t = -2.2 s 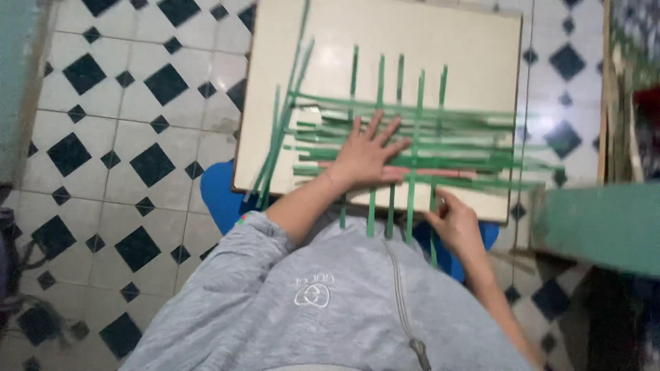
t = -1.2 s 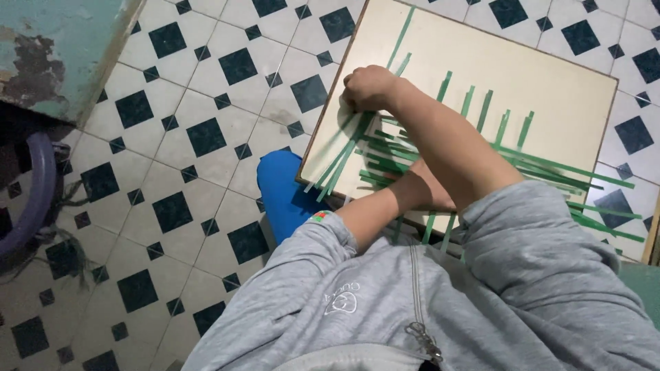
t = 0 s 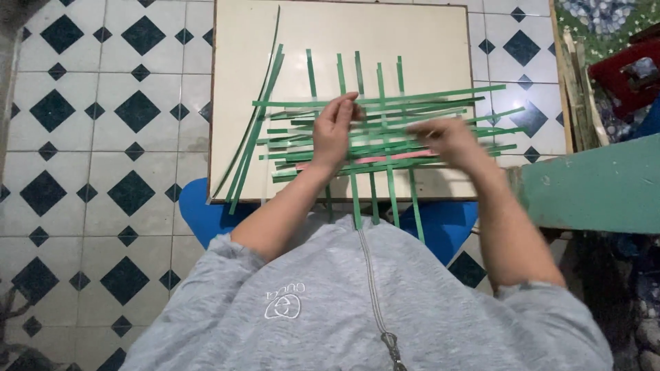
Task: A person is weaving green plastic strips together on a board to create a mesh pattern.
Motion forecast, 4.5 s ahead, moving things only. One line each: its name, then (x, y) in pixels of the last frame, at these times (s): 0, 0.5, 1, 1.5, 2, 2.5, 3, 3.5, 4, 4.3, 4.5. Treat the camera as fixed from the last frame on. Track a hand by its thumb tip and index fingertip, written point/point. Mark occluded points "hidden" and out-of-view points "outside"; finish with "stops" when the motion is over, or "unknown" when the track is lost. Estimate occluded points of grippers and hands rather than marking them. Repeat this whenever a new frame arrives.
short green plastic strip: (402, 126) (480, 76) (459, 76) (443, 82) (442, 80) (434, 85) (419, 86) (420, 87) (414, 85) (414, 83) (413, 75)
left hand: (346, 101)/(356, 94) (388, 139)/(375, 99) (384, 141)/(372, 104) (383, 140)/(371, 103) stops
right hand: (419, 146)/(406, 131) (451, 78)/(450, 80) (438, 86)/(436, 80) (392, 83)/(388, 72) (394, 73)/(391, 58) (390, 81)/(388, 76) (376, 82)/(375, 80) (369, 85)/(367, 84) (375, 74)/(372, 74) (375, 67)/(376, 70) (376, 56)/(377, 62)

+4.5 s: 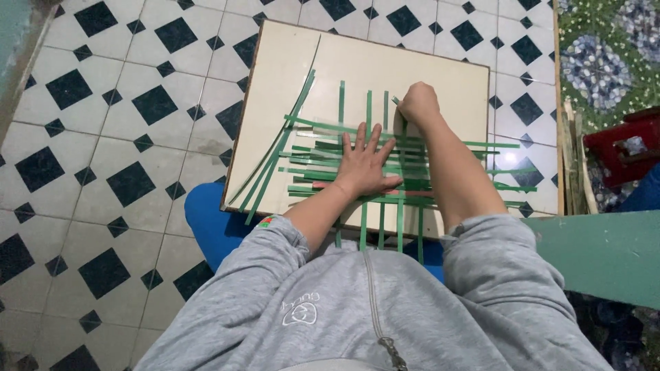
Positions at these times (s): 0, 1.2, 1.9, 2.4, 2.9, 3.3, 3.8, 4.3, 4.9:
short green plastic strip: (438, 126) (410, 119) (397, 118) (393, 117) (389, 124) (385, 127) (397, 136) stops
left hand: (403, 181)/(393, 142) (403, 179)/(389, 143) (398, 176)/(384, 146) (397, 177)/(384, 147) (401, 177)/(387, 141) (404, 177)/(389, 140) (404, 179)/(390, 128) (368, 196)/(367, 139) (351, 216)/(368, 164)
right hand: (406, 102)/(406, 108) (381, 119)/(375, 98) (379, 119)/(374, 116) (379, 111)/(371, 106) (400, 120)/(395, 119) (392, 127)/(388, 125) (424, 191)/(421, 130) (408, 217)/(410, 165) (399, 223)/(398, 179)

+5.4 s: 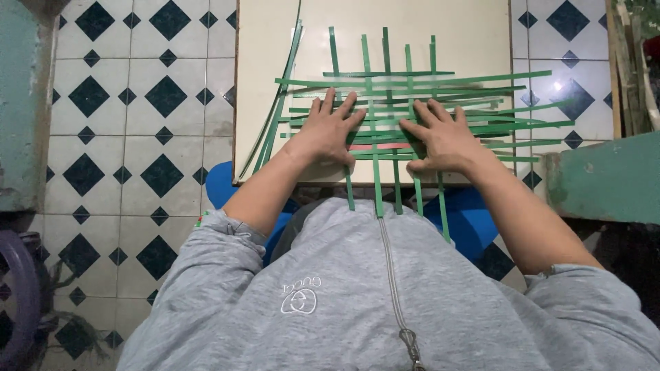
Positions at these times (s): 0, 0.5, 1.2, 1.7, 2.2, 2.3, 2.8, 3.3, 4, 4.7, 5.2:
woven green strip mesh: (391, 117) (403, 92) (435, 69) (444, 61) (452, 66) (453, 58) (422, 70) (406, 64) (375, 102) (369, 130) (374, 124)
short green plastic strip: (389, 73) (396, 53) (391, 49) (396, 52) (405, 56) (406, 55) hidden hidden hidden hidden hidden
bunch of loose green strips: (277, 103) (277, 103) (281, 90) (281, 98) (277, 85) (274, 72) (263, 91) (241, 94) (238, 95) (298, 95) (330, 91)
left hand: (350, 164)/(365, 112) (380, 109)/(365, 71) (312, 85)/(309, 75) (345, 121)/(341, 114) (277, 80)/(270, 61) (268, 79)/(263, 63) (264, 76)/(260, 80) (246, 90)/(228, 74) (245, 86)/(249, 95) (321, 79)/(319, 78) (348, 91)/(341, 90)
right hand: (410, 168)/(399, 123) (437, 134)/(432, 97) (407, 96)/(434, 63) (376, 104)/(392, 78) (403, 79)/(459, 56) (399, 81)/(454, 55) (410, 117)/(419, 63) (397, 124)/(405, 66) (393, 170)/(359, 118) (383, 184)/(345, 137) (381, 179)/(351, 136)

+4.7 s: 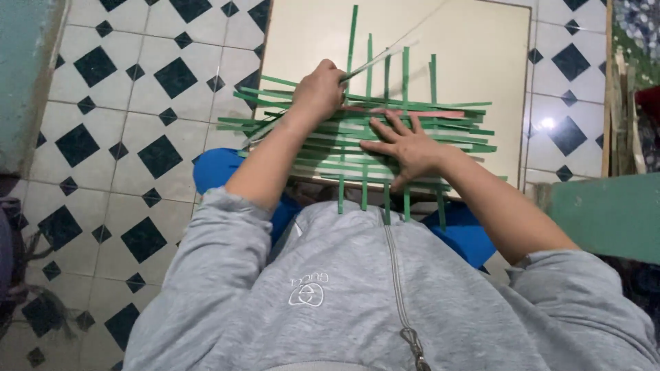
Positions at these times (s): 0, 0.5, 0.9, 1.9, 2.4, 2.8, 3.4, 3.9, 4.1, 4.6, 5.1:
bunch of loose green strips: (320, 95) (350, 96) (349, 93) (339, 99) (332, 95) (308, 96) (353, 117) (357, 117) (359, 98) (397, 85) (390, 120)
left hand: (345, 83)/(342, 82) (368, 98)/(361, 96) (364, 100)/(360, 94) (360, 94)/(354, 91) (350, 94)/(346, 93) (326, 99)/(330, 93) (363, 117)/(377, 106) (363, 121)/(374, 110) (375, 107)/(375, 98) (415, 91)/(411, 113) (409, 126)/(407, 130)
right hand: (391, 193)/(359, 143) (389, 189)/(365, 142) (391, 186)/(375, 130) (405, 132)/(416, 103) (440, 201)/(435, 177) (451, 196)/(454, 191) (442, 191)/(444, 192) (444, 192)/(446, 191) (470, 167)/(476, 173) (417, 72)/(423, 89) (464, 119)/(463, 121)

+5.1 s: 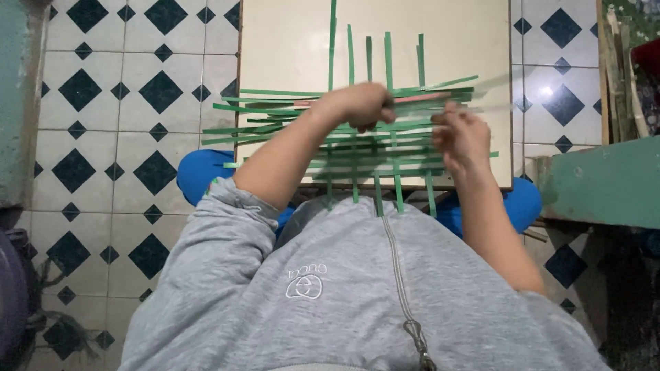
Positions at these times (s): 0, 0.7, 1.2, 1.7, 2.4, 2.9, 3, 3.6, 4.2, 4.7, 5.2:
bunch of loose green strips: (371, 115) (354, 128) stops
translucent white plastic strip: hidden hidden (405, 126) (524, 82) (535, 88) (443, 151) (446, 155) (440, 157) (432, 132) (433, 125) (434, 127)
left hand: (391, 119)/(389, 123) (379, 151)/(377, 124) (381, 149)/(381, 117) (398, 138)/(389, 95) (399, 139)/(388, 98) (398, 144)/(390, 102) (397, 147)/(390, 101) (395, 163)/(389, 101) stops
right hand: (446, 105)/(446, 107) (388, 133)/(389, 128) (396, 127)/(401, 127) (519, 81)/(513, 77) (513, 80)/(511, 82) (436, 156)/(438, 144) (436, 158)/(436, 148) (424, 171)/(432, 153) (426, 146)/(426, 124) (425, 149)/(428, 119) (429, 159)/(428, 117)

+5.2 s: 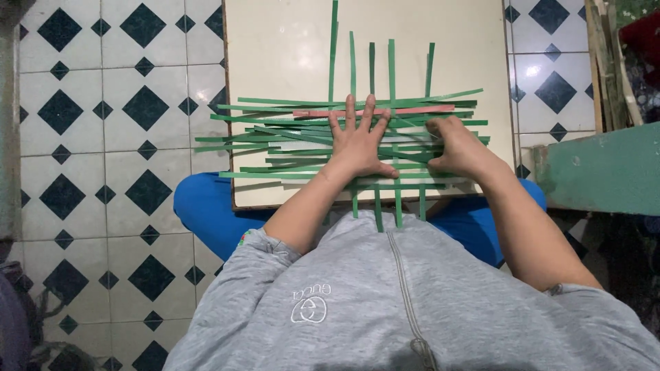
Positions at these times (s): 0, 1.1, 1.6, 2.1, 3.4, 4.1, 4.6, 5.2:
translucent white plastic strip: (438, 136) (436, 132) (452, 111) (552, 85) (502, 66) (503, 68) (495, 56) (454, 62)
right hand: (435, 169)/(430, 125) (427, 166)/(417, 125) (435, 107)/(426, 105) (509, 80)/(506, 80) (467, 66)/(467, 64) (463, 77)/(464, 79) (460, 66)/(461, 63) (425, 62)/(422, 54)

